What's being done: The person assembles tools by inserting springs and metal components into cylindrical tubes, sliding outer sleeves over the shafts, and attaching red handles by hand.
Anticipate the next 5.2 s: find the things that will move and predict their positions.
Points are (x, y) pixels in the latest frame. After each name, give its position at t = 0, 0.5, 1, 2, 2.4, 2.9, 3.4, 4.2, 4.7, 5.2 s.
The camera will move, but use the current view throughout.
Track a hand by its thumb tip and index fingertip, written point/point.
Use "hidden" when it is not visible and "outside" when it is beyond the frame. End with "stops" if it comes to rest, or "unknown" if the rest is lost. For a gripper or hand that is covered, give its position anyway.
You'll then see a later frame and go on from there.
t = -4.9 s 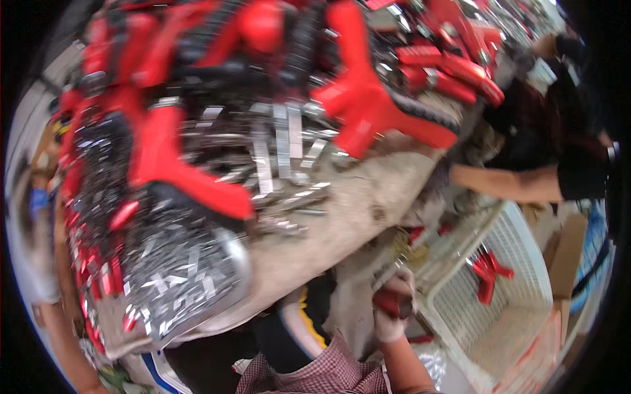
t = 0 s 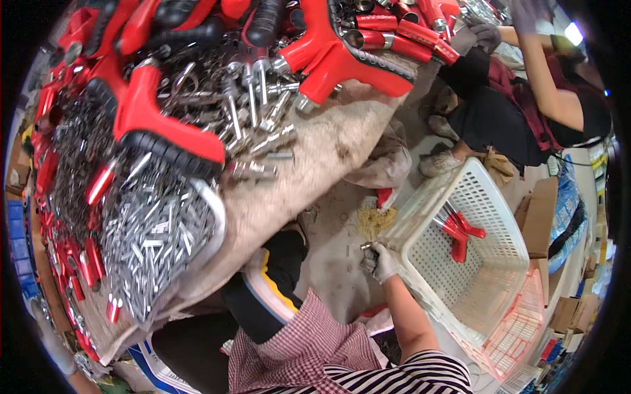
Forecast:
bunch of dark coil springs: (371, 259) (254, 369) (186, 360) (194, 349) (202, 356) (209, 364) (220, 379) (234, 354) (249, 366) (249, 370)
small silver metal fitting: (367, 246) (223, 351) (100, 323) (108, 316) stops
right hand: (370, 241)/(369, 250) (234, 364)/(216, 336) (165, 352)/(159, 338) (177, 327)/(172, 332) (179, 338)/(170, 326) (190, 358)/(182, 342) (219, 386)/(211, 382) (232, 349)/(226, 322) (247, 368)/(240, 342) (251, 367)/(243, 350)

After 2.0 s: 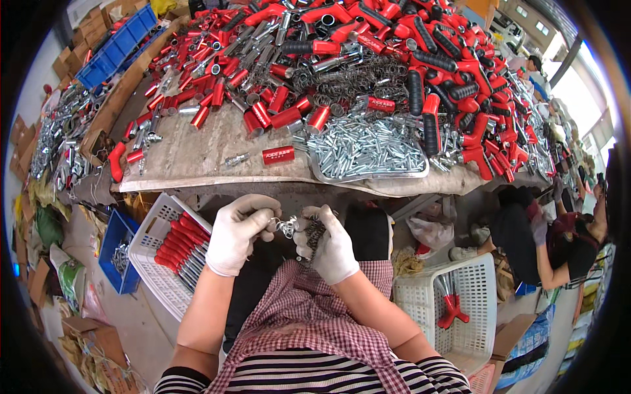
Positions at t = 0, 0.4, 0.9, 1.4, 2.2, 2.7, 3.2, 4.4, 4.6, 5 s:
bunch of dark coil springs: (314, 233) (318, 242) (317, 251) (290, 277) (314, 266) (320, 282) (318, 285) (317, 282) (376, 255) (392, 256)
small wire spring: hidden hidden hidden hidden hidden hidden (313, 280) (306, 254) (261, 199) (245, 208)
left hand: (269, 214)/(276, 210) (264, 204)/(253, 197) (282, 226)/(294, 220) (278, 217)/(291, 216) (324, 274)/(324, 256) (316, 283)/(315, 278) (310, 287)/(308, 283) (301, 242)/(299, 238) (264, 211)/(263, 207) (239, 217)/(237, 211)
right hand: (328, 207)/(304, 212) (336, 211)/(304, 208) (323, 232)/(296, 226) (278, 286)/(275, 278) (324, 258)/(319, 242) (322, 281)/(315, 264) (323, 282)/(315, 270) (324, 272)/(317, 276) (381, 254)/(376, 252) (402, 250)/(392, 245)

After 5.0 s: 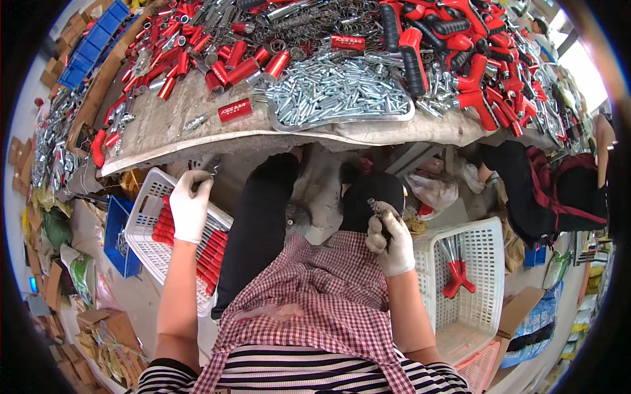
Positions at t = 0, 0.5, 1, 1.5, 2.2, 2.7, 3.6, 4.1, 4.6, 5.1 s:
bunch of dark coil springs: (380, 217) (383, 221) (411, 219) (388, 206) (353, 188) (317, 185) (274, 204) (312, 194) (254, 197) (247, 188)
left hand: (207, 182)/(206, 176) (206, 184)/(208, 179) (295, 133)/(294, 126) (422, 132)/(424, 123) (307, 182)/(306, 170) (264, 130)/(272, 101) (238, 200)/(247, 172) (153, 197)/(166, 197) (179, 237)/(173, 201) (218, 196)/(226, 187)
right hand: (391, 210)/(379, 204) (395, 214)/(379, 205) (418, 209)/(408, 210) (400, 195)/(389, 208) (348, 181)/(347, 181) (319, 185)/(308, 181) (267, 215)/(279, 189) (326, 164)/(292, 171) (275, 165)/(256, 161) (275, 171)/(266, 170)

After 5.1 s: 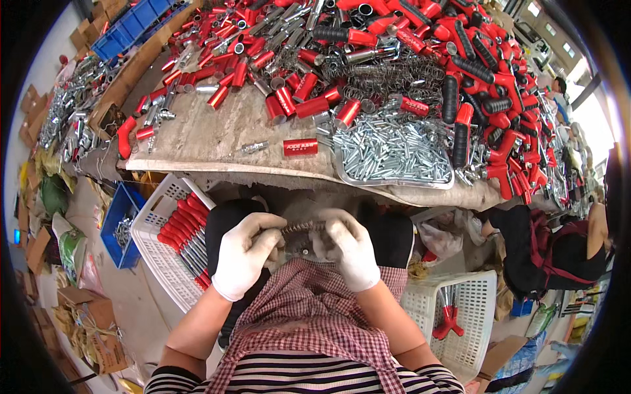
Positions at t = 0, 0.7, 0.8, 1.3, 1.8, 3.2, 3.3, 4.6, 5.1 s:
bunch of dark coil springs: (304, 229) hidden hidden hidden hidden (211, 154) (213, 160) hidden hidden
bunch of red and silver sleeves: (202, 84) (202, 84) (202, 84) (202, 82) (259, 88) (248, 84) stops
left hand: (274, 232)/(281, 223) (313, 132)/(317, 126) (280, 122)/(282, 112) (163, 98)/(152, 87) (242, 86)/(231, 74) (190, 145)/(188, 126) (183, 143)/(178, 125) (242, 22)/(233, 22) (244, 49)/(244, 53)
right hand: (336, 219)/(321, 213) (386, 144)/(382, 132) (384, 149)/(382, 134) (313, 197)/(304, 186) (200, 195)/(189, 169) (209, 160)/(206, 136) (210, 163)/(206, 142) (201, 181)/(205, 169) (198, 192)/(184, 168)

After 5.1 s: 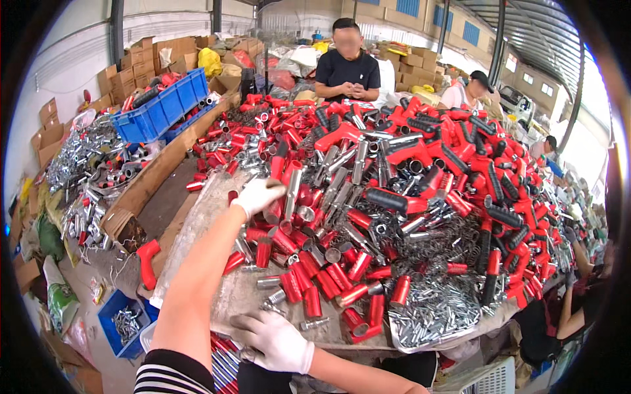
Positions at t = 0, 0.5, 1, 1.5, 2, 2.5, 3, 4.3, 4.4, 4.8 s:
bunch of dark coil springs: hidden hidden hidden hidden (259, 346) (246, 278) (303, 259) outside outside outside
red angled plastic handle: (278, 163) (268, 161) (273, 197) (199, 186) (159, 220) (158, 198) (166, 200) (188, 282) stops
red angled plastic handle: (291, 175) (291, 175) (287, 212) (279, 225) stops
bunch of red and silver sleeves: (286, 251) (286, 251) (299, 264) (283, 276) stops
left hand: (285, 190)/(281, 190) (259, 168)/(253, 163) (274, 219)/(266, 205) (211, 198)/(204, 186) (166, 215)/(164, 215) (161, 190)/(172, 191) (176, 197)/(180, 196) (253, 375)/(257, 366) (251, 382)/(255, 372) (318, 350)/(311, 336)
right hand: (248, 353)/(232, 330) (243, 353)/(228, 327) (242, 346)/(231, 320) (251, 342)/(239, 321) (253, 341)/(242, 332) (238, 292)/(244, 265) (293, 267)/(285, 255) outside outside outside

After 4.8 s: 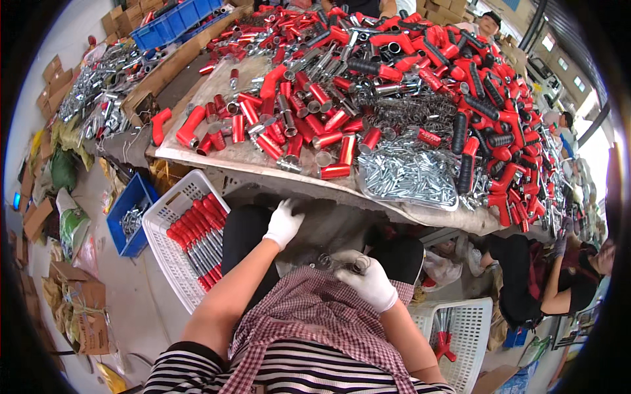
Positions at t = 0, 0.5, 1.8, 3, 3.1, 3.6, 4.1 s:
bunch of dark coil springs: (340, 264) (380, 232) (313, 186) (305, 189) (312, 189) (345, 253) (349, 270)
short silver metal tube: hidden hidden hidden (286, 182) (295, 184) (321, 243) (321, 268)
long silver metal shaft: hidden hidden hidden (251, 82) (241, 78) (281, 211) (306, 249)
left hand: (301, 213)/(297, 200) (321, 206)/(324, 192) (254, 137)/(256, 129) (244, 84)/(246, 78) (231, 89)/(233, 77) (267, 194)/(283, 195) (329, 284)/(328, 258)
right hand: (337, 275)/(334, 258) (391, 217)/(380, 214) (314, 182)/(302, 172) (290, 197)/(280, 189) (294, 198)/(286, 187) (319, 257)/(319, 235) (326, 280)/(311, 270)

